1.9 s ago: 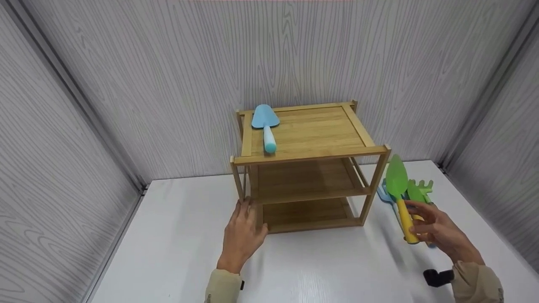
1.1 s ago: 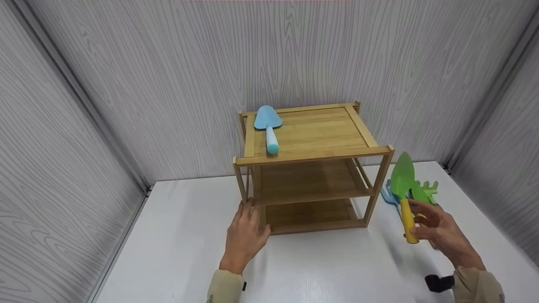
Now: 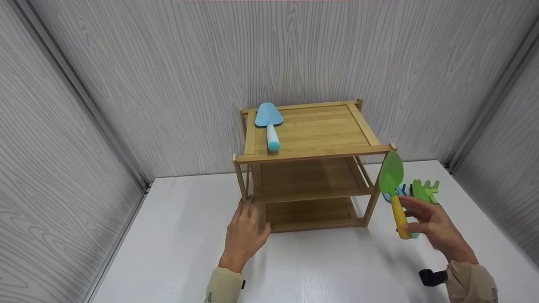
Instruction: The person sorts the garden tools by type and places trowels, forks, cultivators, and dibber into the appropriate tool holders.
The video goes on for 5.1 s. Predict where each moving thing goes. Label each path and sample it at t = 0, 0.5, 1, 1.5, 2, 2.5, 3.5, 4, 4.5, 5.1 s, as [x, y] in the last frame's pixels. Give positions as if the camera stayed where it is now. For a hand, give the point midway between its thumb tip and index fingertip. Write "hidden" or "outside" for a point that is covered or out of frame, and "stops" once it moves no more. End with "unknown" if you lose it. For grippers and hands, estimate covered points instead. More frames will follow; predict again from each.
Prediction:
green trowel with yellow handle: [393, 194] [382, 192] [373, 189] [362, 185] [349, 179] [340, 170] [325, 154] [322, 146] [317, 134] [313, 125]
right hand: [393, 208] [384, 205] [376, 203] [365, 200] [355, 196] [345, 188] [330, 172] [326, 160] [322, 144] [316, 130]

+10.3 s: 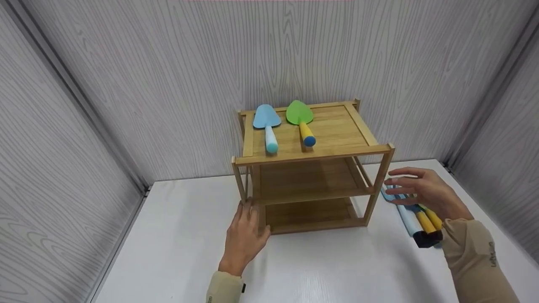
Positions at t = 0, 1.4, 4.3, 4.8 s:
right hand: [384, 173] [415, 190] unknown

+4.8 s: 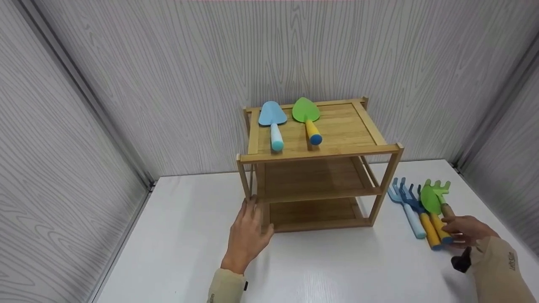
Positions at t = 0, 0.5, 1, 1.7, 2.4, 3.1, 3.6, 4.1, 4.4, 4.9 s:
green trowel with yellow handle: [435, 215] [434, 210] [433, 206] [431, 200] [423, 190] [419, 178] [422, 173] [422, 171] [421, 171] [415, 166]

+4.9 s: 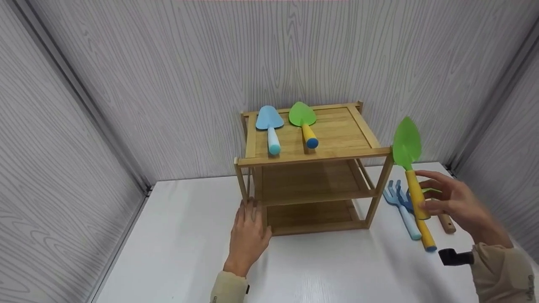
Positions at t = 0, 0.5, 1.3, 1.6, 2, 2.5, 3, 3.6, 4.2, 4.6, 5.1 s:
green trowel with yellow handle: [409, 168] [401, 165] [383, 154] [378, 152] [376, 149] [362, 138] [354, 128] [349, 125] [343, 123] stops
right hand: [409, 185] [403, 181] [388, 171] [384, 167] [381, 165] [367, 149] [357, 137] [350, 129] [345, 125] [346, 125] [364, 121]

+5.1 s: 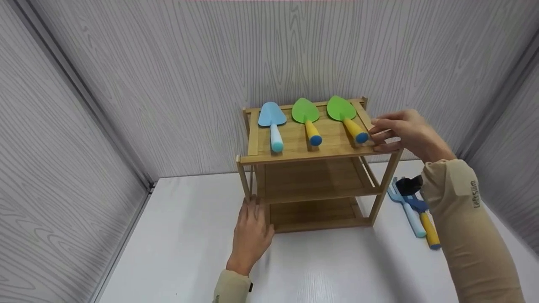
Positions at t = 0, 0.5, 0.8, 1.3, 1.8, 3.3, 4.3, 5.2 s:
right hand: [368, 117] [394, 119] [404, 124] [413, 145] [415, 162] [414, 189] [412, 199] [412, 202]

